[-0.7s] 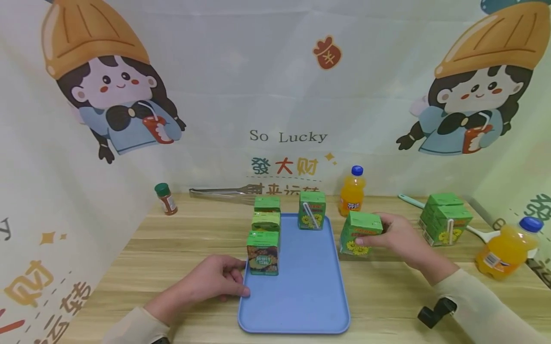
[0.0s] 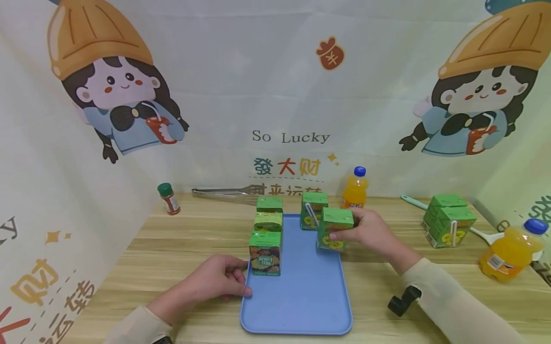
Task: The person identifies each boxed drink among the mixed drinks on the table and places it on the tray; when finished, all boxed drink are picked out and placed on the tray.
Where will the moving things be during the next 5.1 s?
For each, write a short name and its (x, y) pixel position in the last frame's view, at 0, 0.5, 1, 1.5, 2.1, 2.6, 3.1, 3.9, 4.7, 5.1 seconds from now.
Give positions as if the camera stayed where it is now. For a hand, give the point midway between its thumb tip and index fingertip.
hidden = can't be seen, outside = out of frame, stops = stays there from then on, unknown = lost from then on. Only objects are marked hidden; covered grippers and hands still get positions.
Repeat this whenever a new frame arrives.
green drink carton with yellow flowers: (334, 230) (321, 228) (316, 228) stops
right hand: (321, 223) (307, 221) (303, 221) (302, 222) (303, 222) (309, 221) (317, 221) (341, 221) (375, 216) (388, 212)

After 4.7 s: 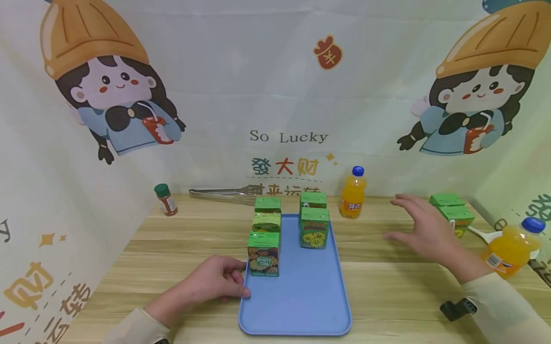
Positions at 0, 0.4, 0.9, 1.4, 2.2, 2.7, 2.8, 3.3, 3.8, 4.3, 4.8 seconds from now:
green drink carton with straw: (458, 221) (458, 221) (458, 221) (458, 221) (445, 223) (446, 225) (446, 226) (446, 229) (443, 231) (436, 233) (436, 237)
right hand: (373, 216) (387, 212) (402, 211) (411, 212) (415, 212) (420, 213) (421, 213) (418, 213) (416, 211) (414, 214) (411, 218)

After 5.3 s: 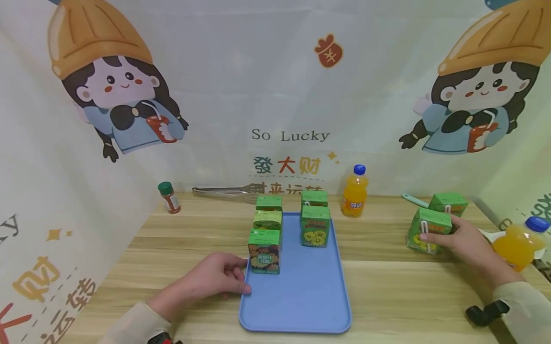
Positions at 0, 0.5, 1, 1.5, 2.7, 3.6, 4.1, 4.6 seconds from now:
green drink carton with straw: (428, 231) (424, 232) (417, 234) (405, 235) (363, 239) (330, 240) (320, 246) (317, 246)
right hand: (408, 223) (403, 225) (398, 229) (385, 227) (345, 231) (314, 231) (305, 236) (302, 238)

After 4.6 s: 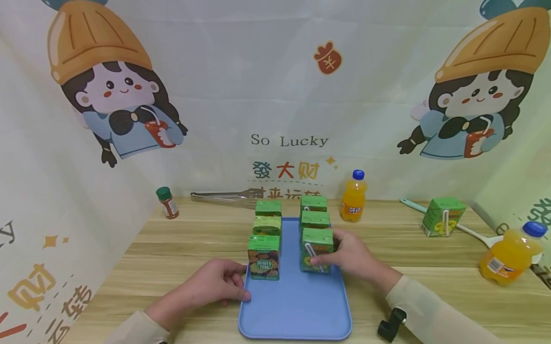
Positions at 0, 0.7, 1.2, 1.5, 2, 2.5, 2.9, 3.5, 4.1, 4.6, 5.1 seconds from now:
right hand: (302, 243) (301, 243) (304, 244) (307, 244) (314, 243) (322, 242) (331, 237) (353, 221) (376, 205) (391, 199) (403, 197)

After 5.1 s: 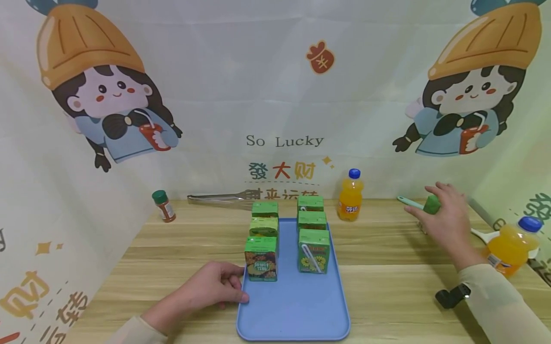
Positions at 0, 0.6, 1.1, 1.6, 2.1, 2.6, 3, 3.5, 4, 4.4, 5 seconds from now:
green drink carton with straw: (433, 206) (433, 206) (437, 213) (440, 215) (439, 216) (436, 216) (434, 217) (429, 218) (425, 219) (422, 219) (417, 220)
right hand: (400, 195) (407, 195) (413, 196) (421, 195) (423, 196) (416, 198) (412, 199) (407, 204) (402, 211) (398, 211) (396, 213)

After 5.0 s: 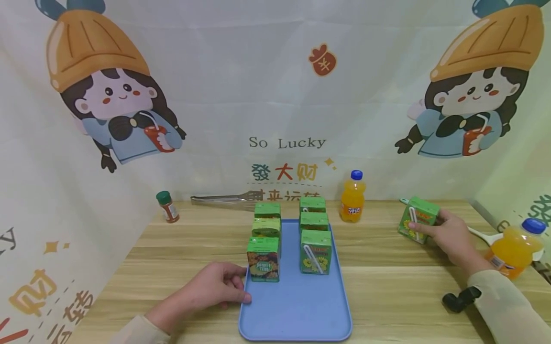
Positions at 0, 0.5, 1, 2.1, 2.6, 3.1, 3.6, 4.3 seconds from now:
green drink carton with straw: (418, 220) (406, 222) (393, 217) (366, 226) (352, 242) (333, 261) (322, 272) (318, 275)
right hand: (398, 214) (387, 215) (375, 212) (347, 221) (333, 237) (316, 254) (307, 264) (302, 266)

